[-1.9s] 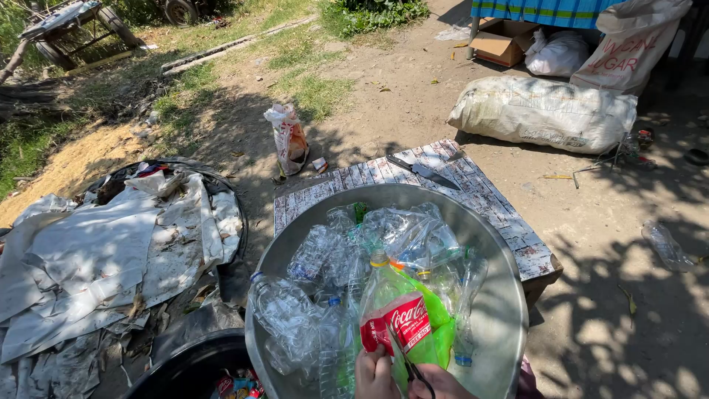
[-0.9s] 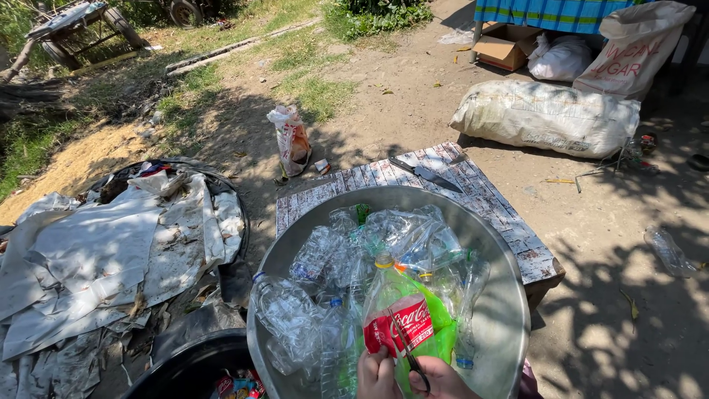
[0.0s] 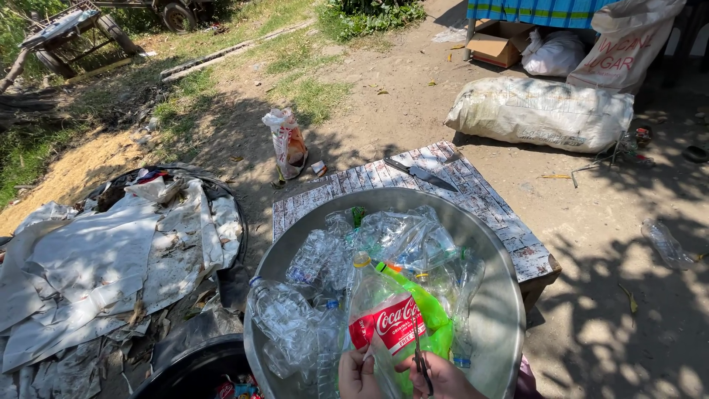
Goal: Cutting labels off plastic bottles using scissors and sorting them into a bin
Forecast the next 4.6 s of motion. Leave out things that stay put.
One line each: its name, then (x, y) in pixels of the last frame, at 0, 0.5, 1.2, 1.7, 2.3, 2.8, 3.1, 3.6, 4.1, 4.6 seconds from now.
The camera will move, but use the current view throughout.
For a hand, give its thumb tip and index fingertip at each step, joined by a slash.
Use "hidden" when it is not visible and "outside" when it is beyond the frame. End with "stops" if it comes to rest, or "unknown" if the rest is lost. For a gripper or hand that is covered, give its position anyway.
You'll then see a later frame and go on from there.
red Coca-Cola label: (389, 326) (390, 323) (391, 326) (387, 323) (387, 319) (386, 321) (385, 321) (376, 334) (376, 334) (380, 326)
left hand: (370, 358)/(369, 365) (359, 358)/(361, 358) (351, 359)/(361, 349) (375, 354)/(358, 347) (359, 356)/(359, 347) (355, 351)/(358, 351) (354, 353)/(353, 355) (359, 356)/(362, 342) (359, 350)/(365, 336) (387, 353)/(367, 334)
right hand: (418, 360)/(402, 366) (415, 367)/(402, 364) (415, 364)/(412, 361) (409, 377)/(407, 368) (401, 387)/(397, 352) (404, 378)/(399, 351) (406, 381)/(414, 373) (406, 390)/(400, 353) (403, 384)/(401, 351) (403, 389)/(405, 347)

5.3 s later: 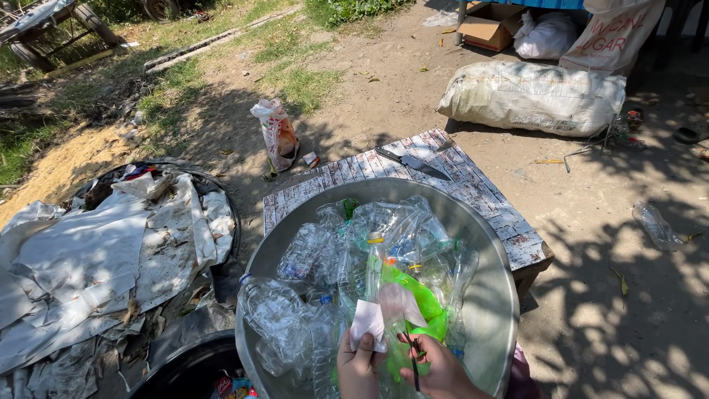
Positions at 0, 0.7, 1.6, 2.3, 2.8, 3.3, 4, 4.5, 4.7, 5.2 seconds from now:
black-handled scissors: (411, 352) (401, 359) (410, 354) (447, 321) (450, 295) (399, 286) (277, 321) outside outside outside
large clear bottle with yellow neck ring: (388, 299) (396, 295) (387, 296) (409, 288) (434, 268) stops
red Coca-Cola label: (382, 315) (399, 308) (388, 337) (381, 321) (413, 332) (361, 334) outside outside outside outside
left hand: (365, 336)/(368, 328) (390, 326)/(373, 317) (374, 334)/(377, 331) (368, 326)/(355, 319) (403, 346)/(398, 317) (320, 352)/(324, 324) outside outside outside outside
right hand: (400, 375)/(404, 344) (403, 386)/(399, 343) (401, 376)/(406, 326) (426, 342)/(438, 308) (445, 327)/(414, 301) (400, 327)/(375, 316) (270, 386)/(265, 354) outside outside outside

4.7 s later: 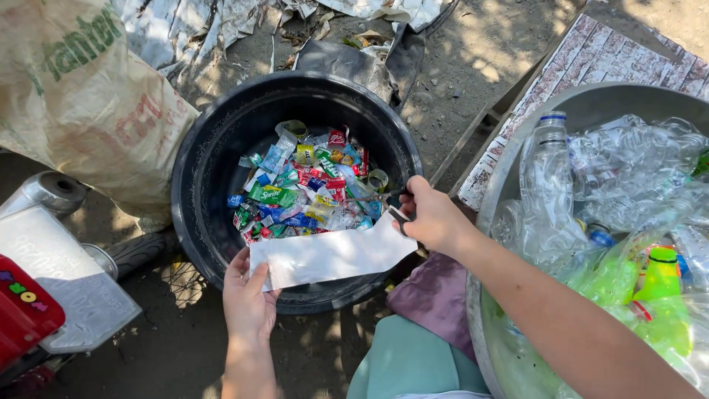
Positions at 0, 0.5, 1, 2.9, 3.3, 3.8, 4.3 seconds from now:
black-handled scissors: (390, 201) (368, 212) (449, 232) (672, 389) (625, 359) (624, 360) (629, 355)
red Coca-Cola label: (330, 255) (318, 238) (320, 232) hidden hidden hidden hidden
left hand: (261, 267)/(247, 249) (265, 262)/(256, 244) (280, 262)/(269, 242) (559, 324)/(575, 288) (597, 241)/(591, 200) (597, 264)/(621, 239) (555, 251)/(563, 213)
right hand: (397, 227)/(408, 201) (370, 236)/(379, 207) (430, 258)/(433, 218) (659, 375)/(672, 368) (620, 353)/(618, 348) (610, 347)/(616, 345) (601, 350)/(640, 352)

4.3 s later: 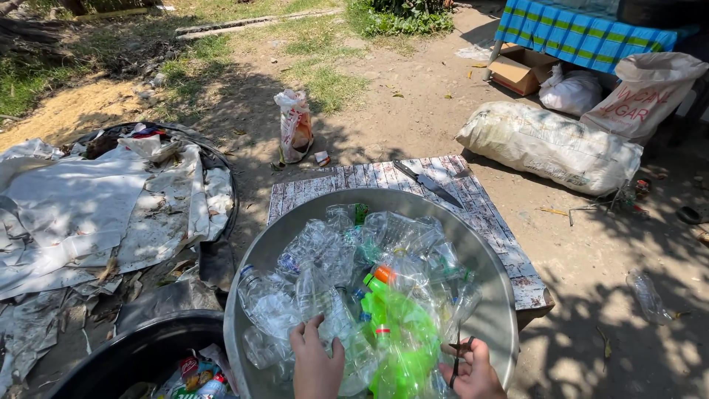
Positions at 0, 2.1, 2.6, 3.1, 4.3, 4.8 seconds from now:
black-handled scissors: (456, 355) hidden hidden (461, 365) (455, 371) (431, 387)
large clear bottle with yellow neck ring: (419, 290) (407, 288) (418, 297) (421, 294) (435, 296) (435, 296)
small Royal bottle with orange label and blue cap: (383, 275) (377, 280) (381, 285) (379, 285) (376, 343) (375, 367)
left hand: (335, 345)/(319, 318) (378, 289)/(360, 285) (397, 300)/(368, 270) (387, 294)/(362, 272) (347, 328)/(345, 324) (362, 354)/(354, 340)

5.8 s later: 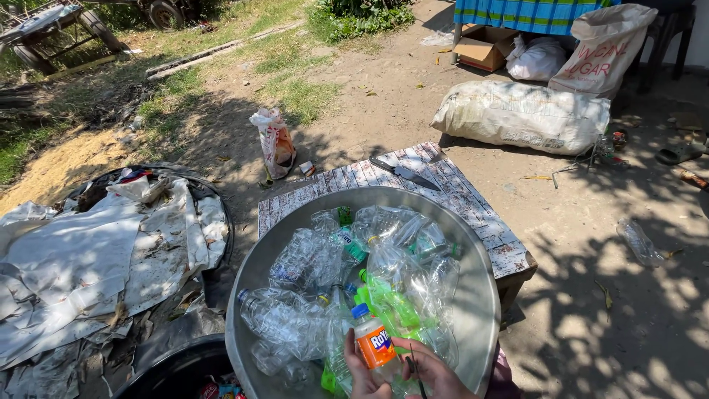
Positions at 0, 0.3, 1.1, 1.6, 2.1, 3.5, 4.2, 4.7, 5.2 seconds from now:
black-handled scissors: (415, 371) (421, 369) (406, 373) (410, 378) (404, 383) (411, 374) (412, 378) stops
small Royal bottle with orange label and blue cap: (374, 345) (370, 341) (360, 331) (366, 329) (363, 334) (356, 337) (357, 342) stops
left hand: (382, 385)/(351, 331) (374, 358)/(345, 330) (370, 351)/(345, 322) (365, 351)/(347, 320) (365, 354)/(349, 324) (360, 357)/(352, 332) (366, 362)/(350, 333) stops
right hand: (407, 378)/(394, 349) (410, 360)/(392, 344) (417, 389)/outside (429, 392)/outside outside (428, 398)/outside outside (430, 390)/(435, 396) outside

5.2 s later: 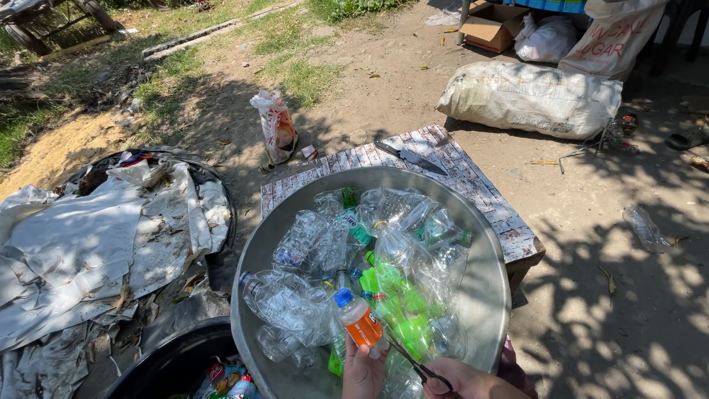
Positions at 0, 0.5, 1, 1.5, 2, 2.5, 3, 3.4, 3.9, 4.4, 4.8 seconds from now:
black-handled scissors: (414, 364) (412, 374) (413, 367) (413, 367) (411, 369) (410, 372) (412, 375) (411, 373) (412, 372) (409, 376) (408, 377)
right hand: (432, 382)/(433, 387) (430, 392)/outside (435, 381)/(437, 395) (432, 384)/(434, 394) (422, 385)/(430, 389) (415, 386)/(418, 385) (422, 386)/(430, 391) (426, 388)/(431, 393) (420, 390)/(429, 394) outside/(423, 398) (411, 398)/outside

